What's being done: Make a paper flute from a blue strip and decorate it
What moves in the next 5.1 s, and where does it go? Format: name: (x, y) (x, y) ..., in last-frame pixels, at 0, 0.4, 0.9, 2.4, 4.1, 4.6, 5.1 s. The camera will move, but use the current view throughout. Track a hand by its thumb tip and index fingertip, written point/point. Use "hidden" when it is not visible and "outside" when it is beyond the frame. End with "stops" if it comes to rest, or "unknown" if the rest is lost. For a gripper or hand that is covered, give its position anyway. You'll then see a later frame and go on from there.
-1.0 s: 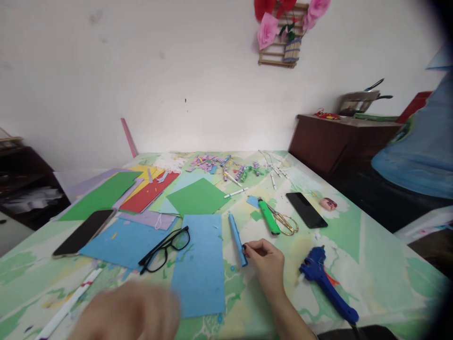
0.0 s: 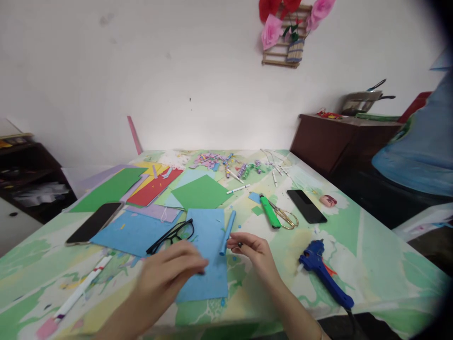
blue paper flute tube: (228, 232) (230, 238) (228, 226) (233, 226) (231, 246) (236, 248) (231, 234)
dark blue glue gun: (322, 270) (322, 270) (322, 270) (322, 270) (330, 282) (339, 261) (349, 236)
left hand: (189, 284)/(198, 272) (235, 235)/(237, 242) (228, 218)/(230, 224) (230, 242)/(239, 242) (233, 232)/(228, 244) (229, 254)/(229, 253) (229, 235)/(224, 233)
right hand: (238, 246)/(231, 237) (241, 250)/(229, 236) (244, 234)/(240, 221) (258, 246)/(245, 231) (326, 289)/(338, 279) unknown

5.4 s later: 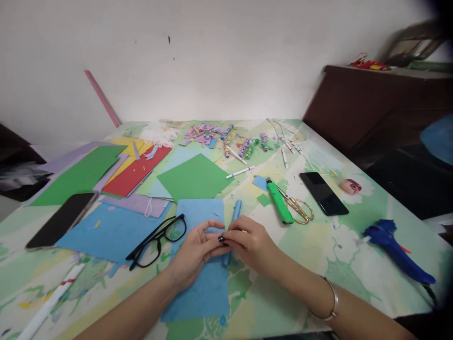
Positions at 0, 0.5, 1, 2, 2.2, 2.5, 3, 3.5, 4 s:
blue paper flute tube: (232, 231) (236, 229) (237, 229) (237, 231) (238, 232) (243, 214) stops
black-framed glasses: (158, 241) (158, 241) (146, 236) (124, 226) (110, 226) (114, 225) stops
left hand: (227, 237)/(222, 226) (215, 238)/(220, 228) (196, 223)/(188, 219) (112, 209)/(107, 215) (120, 203)/(119, 201) (175, 199)/(177, 200) (233, 210)/(228, 205) (233, 224)/(233, 213) (221, 219)/(232, 208)
right hand: (229, 237)/(220, 240) (236, 230)/(231, 240) (261, 211)/(260, 222) (238, 229)/(233, 228) (233, 238)/(233, 235) (241, 224)/(238, 219) (247, 216)/(239, 216) (245, 220)/(239, 222) (247, 223)/(239, 224)

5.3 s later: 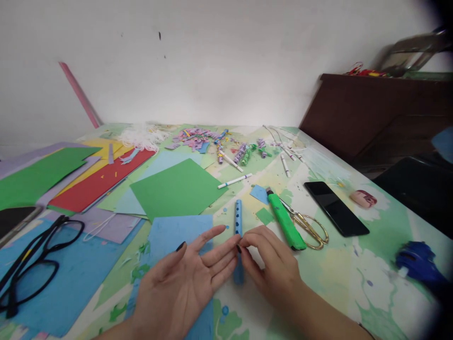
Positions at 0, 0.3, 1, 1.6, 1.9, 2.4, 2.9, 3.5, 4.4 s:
blue paper flute tube: (239, 239) (239, 241) (240, 241) (238, 241) (244, 240) (237, 210) (229, 199) (232, 202) (236, 199)
blue rectangular paper sheet: (174, 281) (174, 281) (174, 281) (176, 290) (157, 265) (139, 238) stops
left hand: (186, 238)/(223, 226) (195, 264)/(228, 234) (218, 269)/(227, 229) (174, 227)/(164, 227) (152, 195)/(145, 198) (217, 198)/(211, 199) (240, 191)/(240, 185) (230, 197)/(230, 201) (192, 167)/(192, 166)
right hand: (246, 248)/(240, 251) (244, 251)/(241, 251) (256, 241)/(254, 246) (246, 240)/(247, 242) (246, 242)/(251, 248) (244, 231)/(247, 235) (229, 220)/(230, 216) (230, 225)/(228, 220) (231, 221)/(229, 216)

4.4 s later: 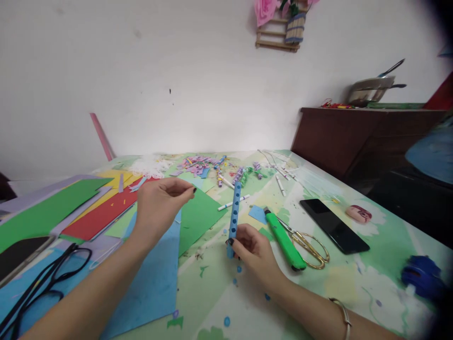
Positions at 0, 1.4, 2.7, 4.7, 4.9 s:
blue paper flute tube: (234, 219) (223, 214) (203, 196) (188, 207) (188, 207)
left hand: (194, 191)/(194, 191) (230, 223)/(225, 207) (212, 203)/(212, 201) (170, 186)/(167, 182) (171, 186)/(167, 182)
right hand: (230, 240)/(228, 236) (221, 256)/(225, 247) (228, 247)/(229, 217) (233, 244)/(227, 246) (232, 244)/(227, 246)

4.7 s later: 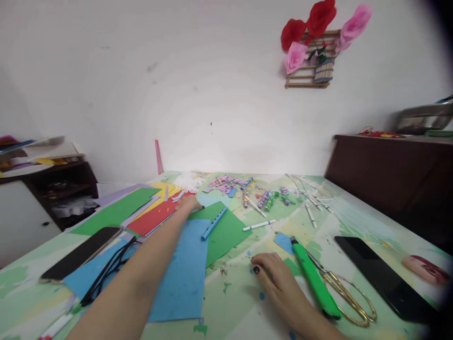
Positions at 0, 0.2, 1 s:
left hand: (202, 202)/(200, 198) (202, 201)/(200, 198) (210, 197)/(209, 194)

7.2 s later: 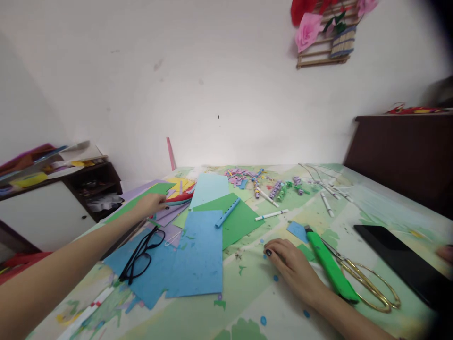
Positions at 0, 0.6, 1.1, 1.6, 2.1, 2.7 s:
pale blue paper sheet: (210, 187) (210, 187) (210, 187) (212, 188) (207, 177) (255, 300)
left hand: (170, 202)/(169, 198) (163, 199)/(161, 197) (165, 202)/(165, 198) (200, 191)/(198, 188) (207, 169)/(204, 164) outside
right hand: (269, 251)/(264, 257) (267, 251)/(263, 256) (268, 251)/(264, 256) (268, 251)/(264, 256) (271, 249)/(267, 253) outside

